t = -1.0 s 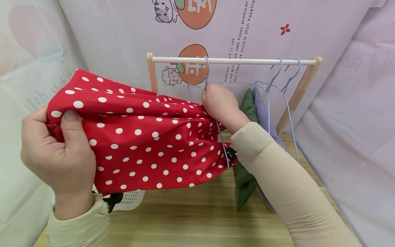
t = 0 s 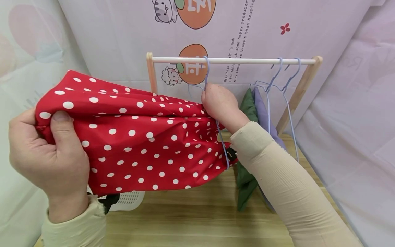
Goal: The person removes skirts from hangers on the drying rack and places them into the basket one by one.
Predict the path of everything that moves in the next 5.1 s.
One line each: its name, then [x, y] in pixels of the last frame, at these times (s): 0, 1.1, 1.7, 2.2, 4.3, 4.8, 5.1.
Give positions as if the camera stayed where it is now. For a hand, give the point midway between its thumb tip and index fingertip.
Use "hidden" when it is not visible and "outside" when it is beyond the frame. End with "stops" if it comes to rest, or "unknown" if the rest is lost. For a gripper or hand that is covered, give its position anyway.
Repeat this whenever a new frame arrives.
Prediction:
red polka-dot skirt: [133, 139] [127, 138] [120, 148] [116, 149] hidden hidden hidden
left hand: [58, 108] [49, 108] [40, 107] [33, 104] unknown

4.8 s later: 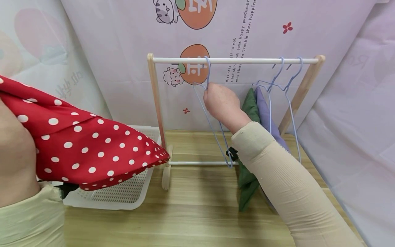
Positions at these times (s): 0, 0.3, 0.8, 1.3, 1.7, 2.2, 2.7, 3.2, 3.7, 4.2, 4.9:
red polka-dot skirt: hidden hidden [81, 142] [90, 146] [96, 154] [88, 158] [86, 158] [87, 159] [85, 156] [81, 147] [80, 148]

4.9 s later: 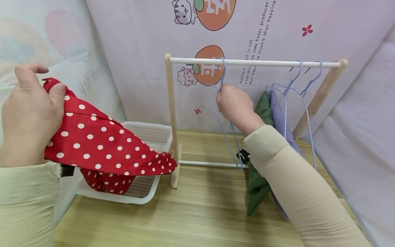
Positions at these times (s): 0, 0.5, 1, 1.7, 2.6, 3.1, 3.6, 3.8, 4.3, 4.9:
red polka-dot skirt: [99, 141] [100, 139] [107, 135] [99, 118] [109, 128] [117, 130] [123, 128] [124, 129] [132, 125] [118, 139]
left hand: [52, 76] [77, 89] [83, 99] [67, 82] [81, 87] [94, 90] [99, 86] [104, 86] [109, 82] [80, 97]

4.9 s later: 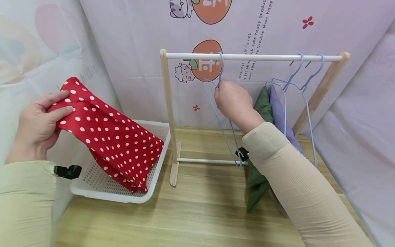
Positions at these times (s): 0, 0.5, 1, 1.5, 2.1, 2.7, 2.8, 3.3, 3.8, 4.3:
red polka-dot skirt: [114, 139] [106, 144] [106, 148] [108, 150] [112, 154] [122, 160] [124, 161] [135, 161] [137, 156] [134, 153]
left hand: [73, 96] [59, 105] [65, 111] [68, 114] [80, 125] [106, 128] [111, 129] [133, 137] [153, 157] [159, 170]

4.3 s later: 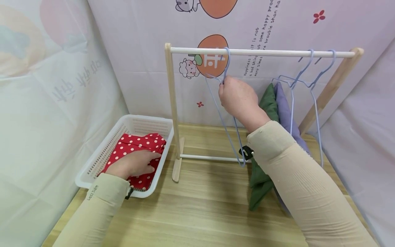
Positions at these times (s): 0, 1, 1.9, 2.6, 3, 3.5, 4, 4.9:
red polka-dot skirt: [137, 148] [124, 156] stops
left hand: [162, 166] [156, 177] [160, 181] [160, 181] [163, 173] [168, 147] [171, 124] [180, 106]

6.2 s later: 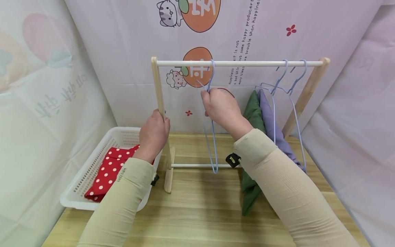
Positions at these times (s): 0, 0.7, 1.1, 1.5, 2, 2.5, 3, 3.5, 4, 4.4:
dark green skirt: [249, 176] [249, 176] [249, 176] [249, 176] [249, 176] [249, 176] [249, 176] [249, 176] [256, 154] [251, 152]
right hand: [209, 99] [208, 97] [211, 96] [219, 92] [239, 80] [263, 83] [274, 88] [278, 98] [280, 107] [270, 112]

